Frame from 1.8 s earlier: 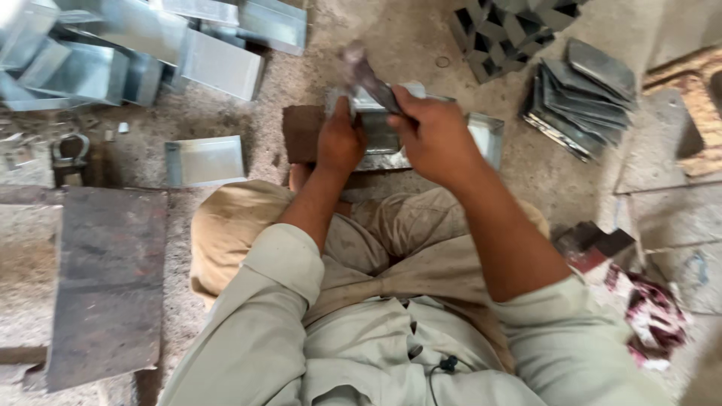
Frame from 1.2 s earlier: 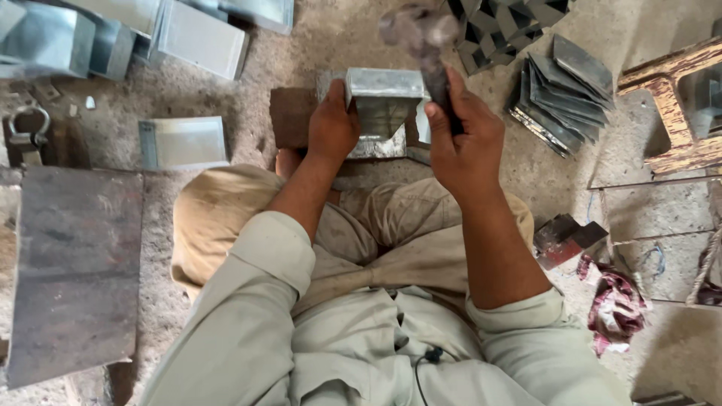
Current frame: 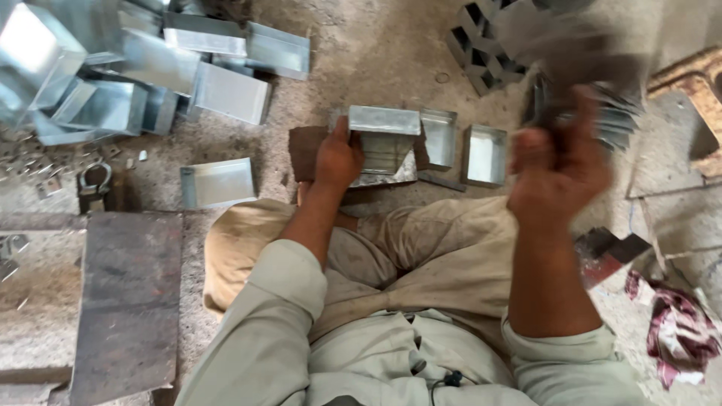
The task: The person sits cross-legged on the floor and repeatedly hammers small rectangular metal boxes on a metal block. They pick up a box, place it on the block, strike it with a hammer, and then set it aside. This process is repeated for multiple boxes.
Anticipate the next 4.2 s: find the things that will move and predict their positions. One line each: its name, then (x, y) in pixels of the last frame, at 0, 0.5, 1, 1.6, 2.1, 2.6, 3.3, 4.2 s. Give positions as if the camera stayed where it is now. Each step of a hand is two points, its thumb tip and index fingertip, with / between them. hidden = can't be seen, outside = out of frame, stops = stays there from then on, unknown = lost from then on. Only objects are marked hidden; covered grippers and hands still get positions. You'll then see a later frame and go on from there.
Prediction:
ball-peen hammer: (558, 96) (482, 122) (472, 126) (452, 142) (421, 142) (433, 138) (438, 146) (449, 138)
rectangular sheet-metal box: (384, 138) (361, 144) (353, 148) (348, 164) (350, 166) (351, 165) (349, 167) (353, 149)
left hand: (356, 133)/(351, 120) (350, 137)/(340, 115) (347, 140)/(340, 117) (342, 149)/(321, 127) (347, 148)/(331, 132) (346, 145)/(335, 132) (345, 147)/(338, 134) (352, 142)/(365, 128)
right hand: (539, 133)/(572, 100) (488, 151)/(494, 128) (474, 150)/(480, 120) (446, 163)/(449, 147) (427, 162)/(435, 136) (432, 153)/(441, 130) (436, 163)/(437, 145) (446, 157)/(458, 129)

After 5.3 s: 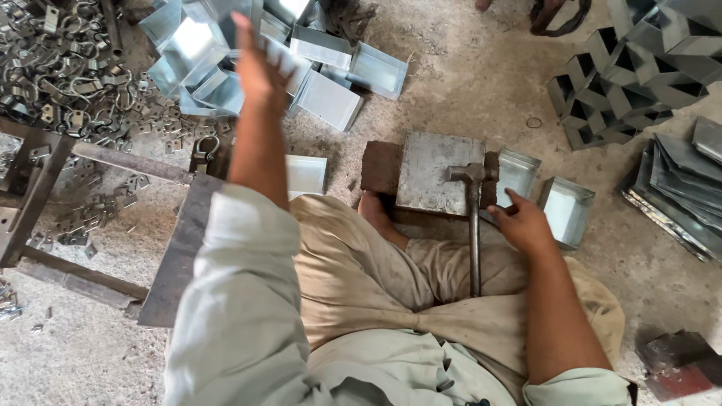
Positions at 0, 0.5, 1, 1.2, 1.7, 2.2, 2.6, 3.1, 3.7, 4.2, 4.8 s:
ball-peen hammer: (474, 209) (474, 209) (474, 209) (474, 209) (474, 209) (485, 217) (581, 178) (534, 167) (551, 168) (499, 193) (509, 191)
rectangular sheet-metal box: (566, 211) (561, 231) (562, 223) (566, 222) (487, 142) (415, 162) (433, 167) (437, 164) (434, 164) stops
left hand: (243, 28)/(248, 32) (382, 120)/(381, 126) (391, 122)/(384, 127) (394, 127)/(386, 130) (376, 112)/(410, 131) (397, 140)/(393, 121) (443, 161)/(446, 156) (442, 159)/(444, 156) (438, 163)/(442, 157) (432, 149)/(436, 132) (445, 175)/(422, 137)
right hand: (491, 209)/(510, 188) (541, 199)/(554, 194) (540, 238)/(548, 239) (541, 238)/(549, 237) (550, 177)/(557, 160) (474, 228)/(502, 205) (556, 200)/(575, 182) (516, 187)/(533, 161) (520, 191)/(542, 163) (488, 210)/(499, 185) (500, 206)/(506, 194)

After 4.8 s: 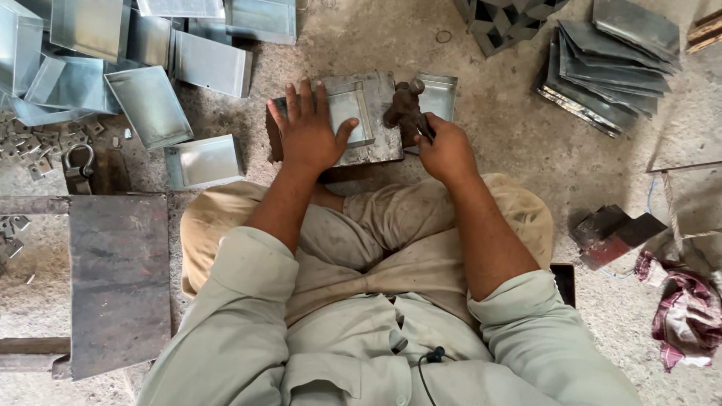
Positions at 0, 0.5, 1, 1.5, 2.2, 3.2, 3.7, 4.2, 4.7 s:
ball-peen hammer: (417, 121) (415, 118) (403, 130) (411, 126) (513, 94) (417, 93) (403, 123) (411, 120) (579, 172)
rectangular sheet-metal box: (336, 118) (337, 115) (337, 110) (332, 133) (328, 112) (324, 115) (324, 123) (333, 124) (306, 143)
left hand: (353, 120)/(317, 84) (342, 115)/(321, 82) (340, 113)/(321, 78) (318, 147)/(316, 83) (319, 110)/(328, 97) (315, 112)/(323, 96) (314, 107)/(312, 83) (336, 164)/(318, 85) (311, 131)/(305, 152)
right hand: (418, 136)/(420, 121) (412, 136)/(414, 114) (409, 145)/(406, 114) (418, 145)/(420, 120) (485, 117)/(500, 107) (411, 112)/(431, 75) (405, 142)/(412, 116) (410, 136)/(414, 115) (464, 143)/(473, 124)

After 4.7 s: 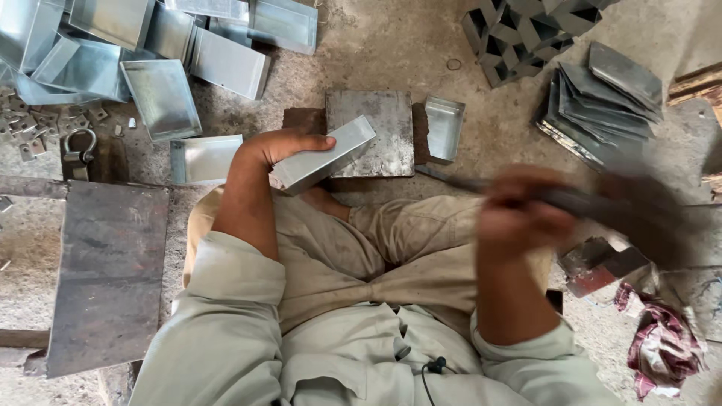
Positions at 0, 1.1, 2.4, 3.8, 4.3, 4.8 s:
ball-peen hammer: (587, 205) (410, 160) (413, 179) (454, 140) (576, 146) (485, 115)
rectangular sheet-metal box: (323, 156) (338, 140) hidden outside stops
rectangular sheet-metal box: (442, 129) (442, 129) (443, 123) (359, 128) (357, 128) (380, 124)
left hand: (330, 145)/(319, 163) (335, 175)/(332, 108) (313, 98)/(304, 89) (340, 121)/(350, 104) (351, 124)/(354, 114) (352, 128)/(348, 110)
right hand: (483, 169)/(492, 152) (411, 161)/(421, 141) (422, 148)/(462, 122) (448, 158)/(461, 138) (522, 155)/(560, 132) (475, 144)/(498, 113)

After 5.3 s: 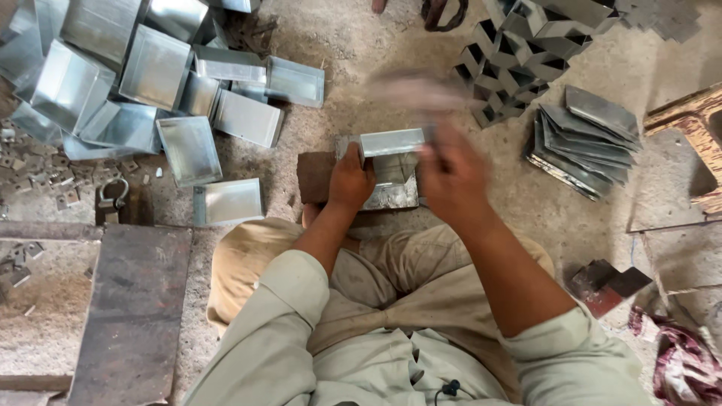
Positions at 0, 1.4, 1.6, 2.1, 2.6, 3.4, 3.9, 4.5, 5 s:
ball-peen hammer: (431, 122) (399, 161) (479, 139) (460, 154) (466, 148) (516, 158) (435, 186) (425, 189) (436, 179)
rectangular sheet-metal box: (391, 157) (392, 154) (384, 162) (375, 166) (370, 161) (368, 168) (364, 176) (364, 169) (357, 191)
left hand: (369, 160)/(361, 152) (368, 153)/(358, 151) (361, 157)/(356, 147) (357, 162)/(352, 140) (354, 158)/(348, 141) (363, 157)/(367, 153) (355, 157)/(359, 143) (372, 164)/(351, 138) (341, 186)/(347, 137)
right hand: (431, 150)/(441, 119) (412, 175)/(417, 146) (466, 163)/(494, 131) (481, 176)/(488, 153) (467, 171)/(478, 141) (489, 173)/(509, 162) (440, 200)/(443, 181) (426, 198)/(432, 183) (440, 190)/(446, 179)

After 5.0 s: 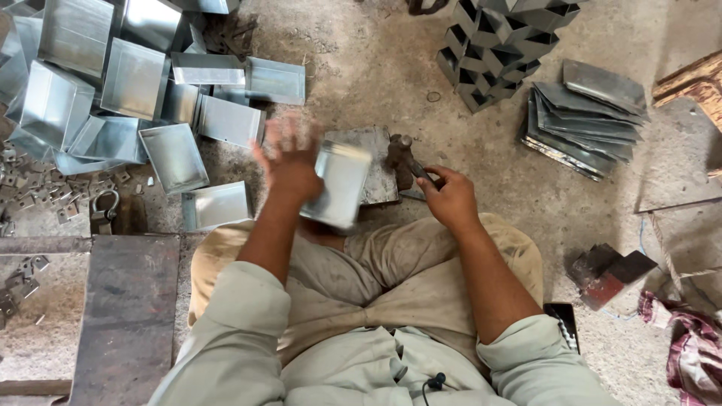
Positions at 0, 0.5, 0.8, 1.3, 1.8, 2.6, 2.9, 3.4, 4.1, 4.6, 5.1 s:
ball-peen hammer: (415, 168) (459, 132) (448, 129) (401, 141) (407, 170) (350, 125) (363, 135) (478, 114) (406, 140) (430, 141) (399, 177)
rectangular sheet-metal box: (336, 185) (336, 159) (339, 159) (339, 158) (345, 157) (348, 155) (349, 149) (351, 157) (336, 155) (336, 164) (327, 179)
left hand: (319, 181)/(322, 131) (321, 151)/(327, 139) (323, 154)/(328, 144) (323, 154)/(329, 144) (317, 155)/(323, 136) (327, 161)/(321, 151) (327, 158)/(322, 152) (325, 154)/(321, 147) (318, 156)/(313, 141) (317, 157)/(324, 150) (305, 163)/(312, 150)
right hand: (419, 179)/(426, 167) (460, 155)/(469, 133) (438, 152)/(442, 133) (408, 157)/(414, 140) (408, 179)/(410, 172) (350, 149)/(356, 122) (370, 161)/(374, 134) (449, 147)/(473, 117) (410, 161)/(419, 135) (418, 167)/(429, 143) (401, 193)/(405, 169)

